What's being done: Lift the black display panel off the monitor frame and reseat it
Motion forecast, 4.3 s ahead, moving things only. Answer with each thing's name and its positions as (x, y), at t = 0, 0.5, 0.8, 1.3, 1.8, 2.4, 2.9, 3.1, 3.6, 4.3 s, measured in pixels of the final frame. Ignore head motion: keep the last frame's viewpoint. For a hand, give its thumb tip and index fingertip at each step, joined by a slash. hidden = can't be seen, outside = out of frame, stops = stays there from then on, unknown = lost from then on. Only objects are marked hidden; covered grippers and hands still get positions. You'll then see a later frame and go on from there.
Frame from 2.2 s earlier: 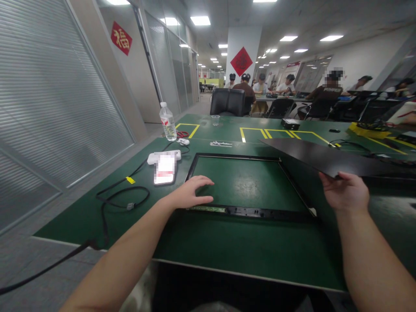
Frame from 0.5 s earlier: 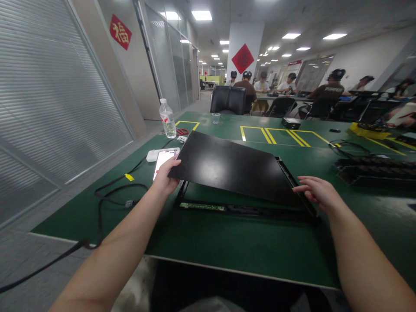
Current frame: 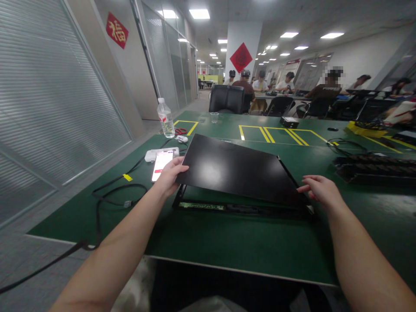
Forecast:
left hand: (190, 169)/(188, 161) (192, 171)/(191, 161) (192, 170)/(191, 161) (195, 170)/(193, 161) (197, 174)/(198, 165) stops
right hand: (300, 181)/(301, 178) (300, 181)/(301, 179) (300, 182)/(300, 181) (300, 184)/(299, 182) (301, 181)/(299, 182) (298, 185)/(294, 184) (298, 189)/(292, 185) (298, 186)/(292, 186) (294, 186)/(293, 188) (293, 187)/(292, 189)

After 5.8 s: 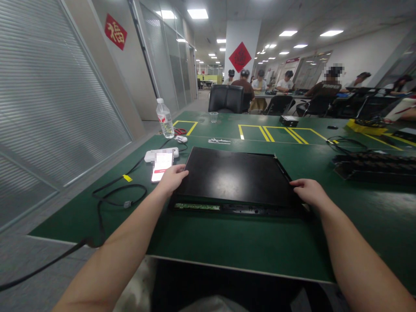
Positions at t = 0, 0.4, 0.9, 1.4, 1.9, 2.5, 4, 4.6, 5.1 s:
left hand: (190, 173)/(191, 169) (188, 176)/(188, 178) (187, 178)/(187, 179) (188, 178)/(188, 177) (189, 179)/(188, 179) (191, 180)/(191, 173) (186, 178)/(187, 172) (184, 179)/(186, 178) (185, 179)/(186, 178)
right hand: (295, 192)/(287, 186) (296, 193)/(287, 185) (294, 192)/(286, 185) (294, 192)/(286, 185) (293, 192)/(286, 186) (296, 193)/(287, 186) (306, 169)/(294, 177) (297, 175)/(294, 175) (295, 175)/(295, 177)

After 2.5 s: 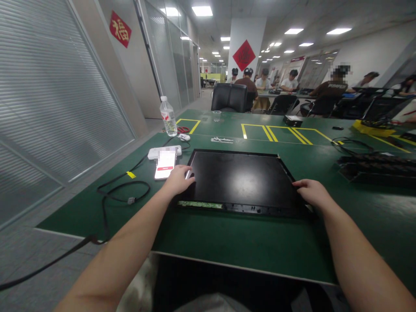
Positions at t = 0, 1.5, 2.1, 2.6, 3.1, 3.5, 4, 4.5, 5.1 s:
left hand: (194, 179)/(194, 171) (189, 176)/(190, 170) (187, 177)/(188, 176) (188, 177)/(188, 176) (188, 177)/(189, 176) (188, 177)/(190, 177) (185, 177)/(187, 182) (184, 175)/(186, 174) (192, 168)/(187, 165)
right hand: (299, 193)/(290, 186) (310, 170)/(297, 178) (301, 176)/(298, 176) (299, 176)/(298, 177) (300, 172)/(299, 177) (326, 164)/(296, 172) (351, 163)/(302, 160) (293, 181)/(293, 180) (290, 184)/(291, 183)

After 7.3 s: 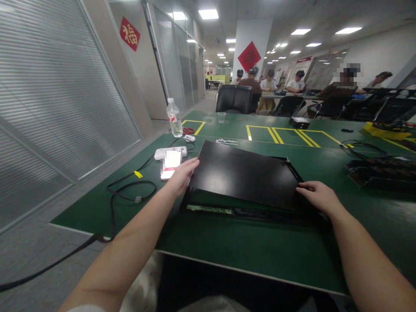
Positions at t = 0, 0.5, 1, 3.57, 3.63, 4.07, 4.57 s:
black display panel: (244, 175) (245, 173) (250, 166) (339, 167) (340, 167) (338, 166) hidden
right hand: (295, 187)/(296, 188) (297, 185)/(299, 182) (309, 178)/(308, 174) (331, 175)/(353, 176) stops

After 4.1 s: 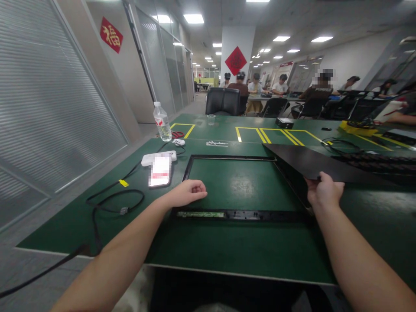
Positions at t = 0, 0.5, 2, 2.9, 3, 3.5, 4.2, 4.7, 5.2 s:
black display panel: (320, 163) hidden (229, 170) (232, 176) (233, 178) (234, 179) (236, 181) stops
left hand: (212, 196)/(202, 197) (199, 173)/(196, 172) (176, 170)/(177, 160) (193, 174)/(182, 168) (194, 175)/(184, 169) (197, 177)/(185, 170) (199, 181)/(187, 175) stops

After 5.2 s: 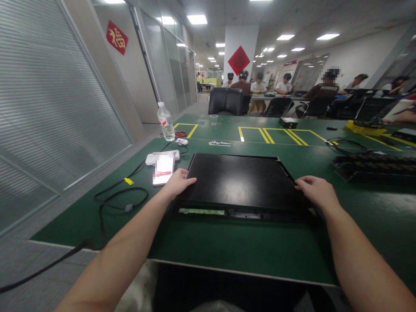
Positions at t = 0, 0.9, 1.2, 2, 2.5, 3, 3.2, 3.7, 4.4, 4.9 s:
left hand: (202, 181)/(190, 174) (201, 180)/(191, 174) (198, 179)/(192, 174) (197, 180)/(193, 174) (196, 179)/(193, 169) (195, 173)/(193, 164) (197, 175)/(194, 165) (197, 179)/(193, 169) (196, 182)/(193, 176) unknown

